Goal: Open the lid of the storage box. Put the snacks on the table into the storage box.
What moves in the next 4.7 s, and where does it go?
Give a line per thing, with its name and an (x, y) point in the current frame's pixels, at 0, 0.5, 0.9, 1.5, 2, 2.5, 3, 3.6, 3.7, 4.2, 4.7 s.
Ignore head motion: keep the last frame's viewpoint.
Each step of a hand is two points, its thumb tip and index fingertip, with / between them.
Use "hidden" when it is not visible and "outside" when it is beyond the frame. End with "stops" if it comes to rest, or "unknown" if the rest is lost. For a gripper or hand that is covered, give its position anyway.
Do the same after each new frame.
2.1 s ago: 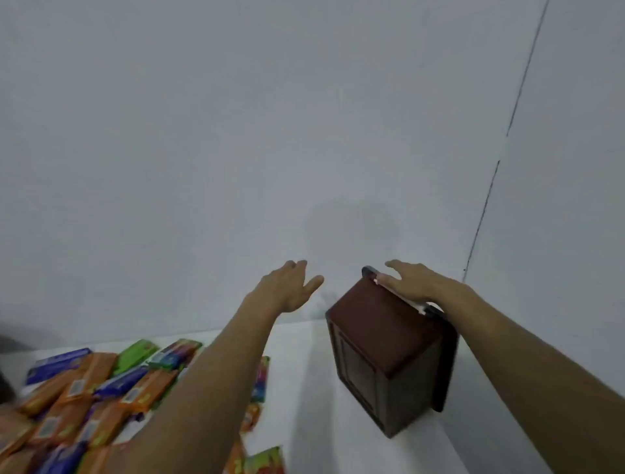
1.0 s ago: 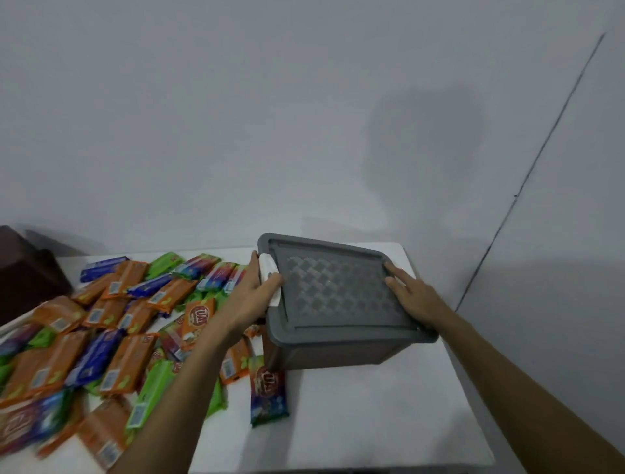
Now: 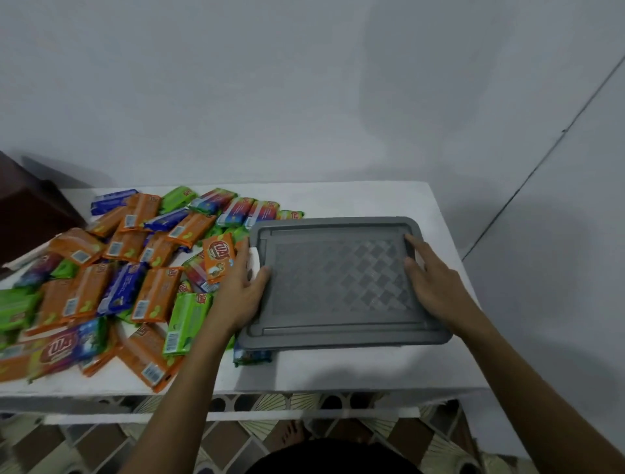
brown storage box: (342, 308) (356, 289) stops
gray box lid: (340, 281) (355, 284) (354, 284) (355, 210) (349, 147) stops
rainbow snack packet: (290, 216) (290, 216) (290, 216) (290, 216) (290, 216) (290, 216) (290, 216) (290, 216) (283, 220) (316, 155) (322, 250)
rainbow snack packet: (235, 212) (235, 212) (235, 212) (235, 212) (235, 212) (235, 212) (235, 212) (235, 212) (240, 204) (236, 180) (275, 212)
left hand: (268, 262)/(246, 233) (255, 267)/(271, 269) (273, 268)/(261, 263) (228, 215)/(247, 243) (276, 161)/(281, 140) (304, 160)/(302, 139) (262, 191)/(261, 186) (245, 213)/(232, 207) (245, 210)/(230, 204) (250, 190)/(230, 147) (281, 226)/(261, 199)
right hand: (405, 253)/(407, 230) (450, 264)/(436, 256) (441, 266)/(437, 262) (480, 214)/(459, 210) (426, 147)/(421, 122) (398, 162)/(401, 138) (342, 185)/(340, 172) (287, 243)/(278, 215) (290, 240)/(278, 210) (330, 157)/(315, 149) (338, 248)/(330, 242)

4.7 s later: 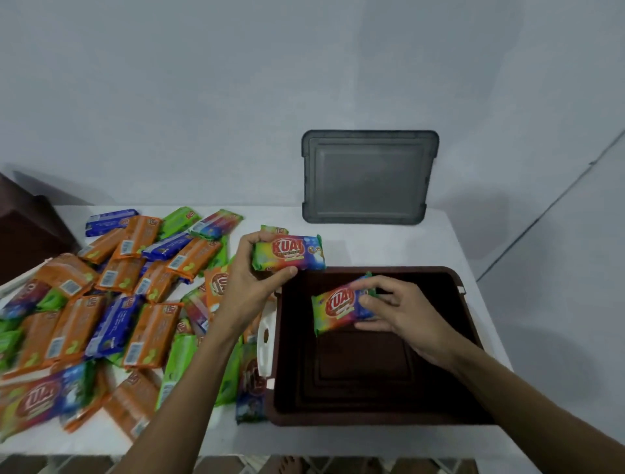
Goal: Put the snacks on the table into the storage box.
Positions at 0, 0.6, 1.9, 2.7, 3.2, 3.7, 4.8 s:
rainbow snack packet: (344, 304) (327, 327) (333, 335) stops
rainbow snack packet: (289, 253) (308, 266) (373, 327) (389, 330) stops
green snack packet: (178, 366) (178, 366) (178, 366) (178, 366) (240, 322) (339, 318) (331, 332)
orange snack packet: (152, 334) (152, 334) (152, 334) (152, 334) (163, 287) (299, 283) (390, 316)
left hand: (296, 271)/(275, 240) (313, 287)/(294, 257) (266, 300)/(269, 285) (170, 328)/(144, 311) (181, 305)/(168, 260) (290, 304)/(279, 273) (304, 301)/(300, 276)
right hand: (360, 299)/(350, 291) (351, 314)/(347, 310) (359, 321)/(354, 300) (189, 406)/(159, 372) (255, 326)/(239, 311) (355, 324)/(348, 308) (412, 315)/(401, 303)

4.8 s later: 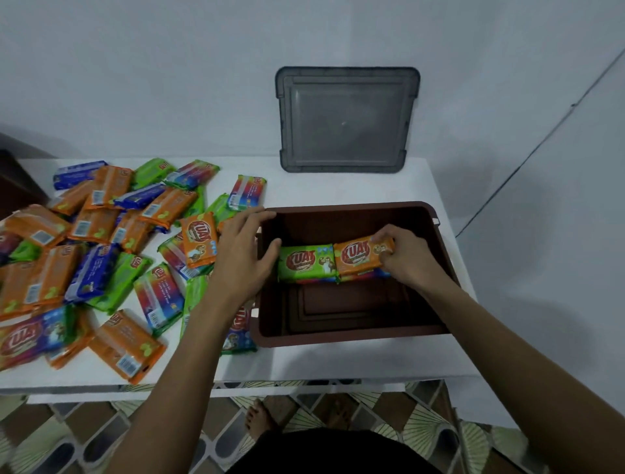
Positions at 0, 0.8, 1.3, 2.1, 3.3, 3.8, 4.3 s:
rainbow snack packet: (239, 330) (232, 321) (227, 316) (255, 251) (306, 262) stops
orange snack packet: (126, 346) (126, 346) (129, 363) (126, 265) (357, 231) (360, 255) (362, 263)
left hand: (277, 239)/(273, 215) (116, 326)/(107, 320) (146, 327)/(116, 318) (151, 259)/(127, 225) (295, 240)/(291, 213) (284, 237)/(289, 210) (153, 271)/(156, 254)
right hand: (384, 254)/(374, 243) (176, 327)/(176, 304) (217, 350)/(231, 301) (271, 260)/(262, 237) (380, 235)/(373, 224) (380, 253)/(376, 243) (200, 278)/(196, 257)

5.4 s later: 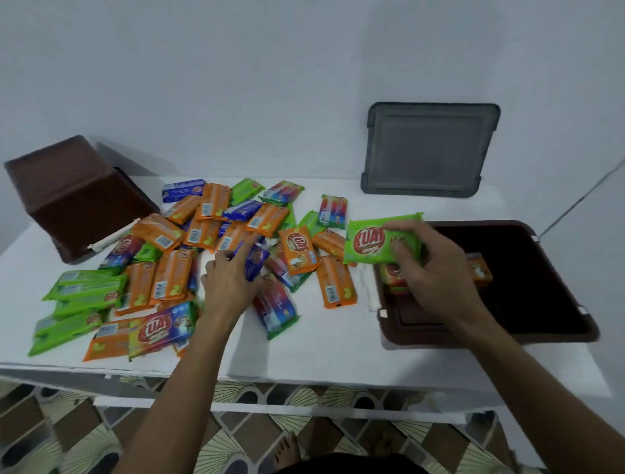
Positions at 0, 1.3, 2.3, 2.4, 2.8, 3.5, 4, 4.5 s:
green snack packet: (383, 240) (407, 263) stops
blue snack packet: (250, 260) (478, 241) (467, 264) stops
orange snack packet: (298, 249) (298, 249) (298, 249) (298, 249) (291, 243) (387, 224) (403, 250) (407, 255)
green snack packet: (234, 284) (234, 284) (234, 284) (234, 284) (239, 281) (318, 215) (374, 222) (427, 212)
left hand: (264, 276)/(252, 235) (409, 249)/(392, 222) (271, 267)/(274, 252) (253, 272)/(247, 257) (256, 273)/(238, 260) (300, 227)/(297, 201) (353, 236)/(349, 215) (411, 223)/(409, 194)
right hand: (396, 242)/(385, 231) (495, 245)/(492, 238) (352, 249)/(349, 228) (315, 245)/(315, 228) (285, 259)/(300, 243) (404, 224)/(390, 213) (427, 256)/(415, 244) (459, 218)/(449, 202)

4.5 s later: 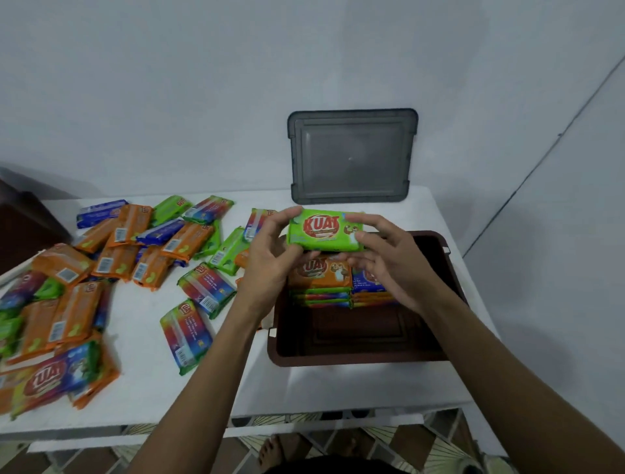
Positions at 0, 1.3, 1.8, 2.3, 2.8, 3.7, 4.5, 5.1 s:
green snack packet: (325, 231) (381, 267) stops
rainbow snack packet: (207, 288) (207, 288) (194, 286) (209, 270) (329, 315) (324, 323) (324, 323) hidden
orange snack packet: (76, 313) hidden (66, 305) (122, 253) (275, 253) (349, 282) (377, 318) hidden
left hand: (307, 244)/(304, 213) (103, 311)/(89, 294) (99, 300)/(87, 284) (143, 251)/(127, 226) (274, 264)/(262, 236) (335, 297)/(335, 257) (283, 275)/(291, 267) (149, 232)/(149, 230)
right hand: (355, 236)/(345, 220) (191, 291)/(185, 276) (195, 311)/(189, 286) (230, 252)/(221, 238) (348, 309)/(334, 304) (375, 287)/(371, 277) (369, 304)/(373, 303) (163, 256)/(169, 225)

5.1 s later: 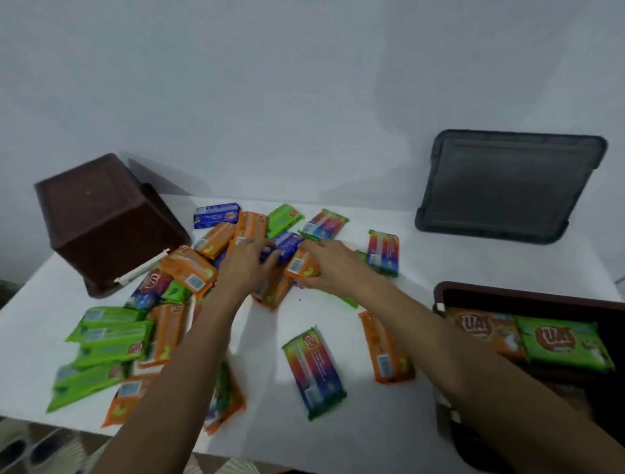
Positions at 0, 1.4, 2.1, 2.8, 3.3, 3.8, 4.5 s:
orange snack packet: (304, 262) (506, 395) (482, 391) stops
blue snack packet: (282, 246) (493, 327) (590, 371) (578, 412) (607, 426) stops
rainbow snack packet: (383, 252) (383, 252) (383, 252) (383, 252) (383, 252) (378, 253) (558, 346)
orange snack packet: (273, 288) (273, 288) (273, 288) (273, 288) (273, 288) (288, 266) (443, 275)
left hand: (277, 249)/(272, 245) (495, 341)/(462, 288) (566, 386)/(535, 305) (480, 347)/(473, 321) (345, 295)/(342, 284) (301, 270)/(290, 247) (433, 291)/(423, 258)
right hand: (297, 282)/(300, 246) (543, 406)/(524, 393) (610, 377)/(595, 355) (581, 408)/(582, 398) (441, 265)/(434, 260) (372, 276)/(369, 257) (604, 348)/(582, 329)

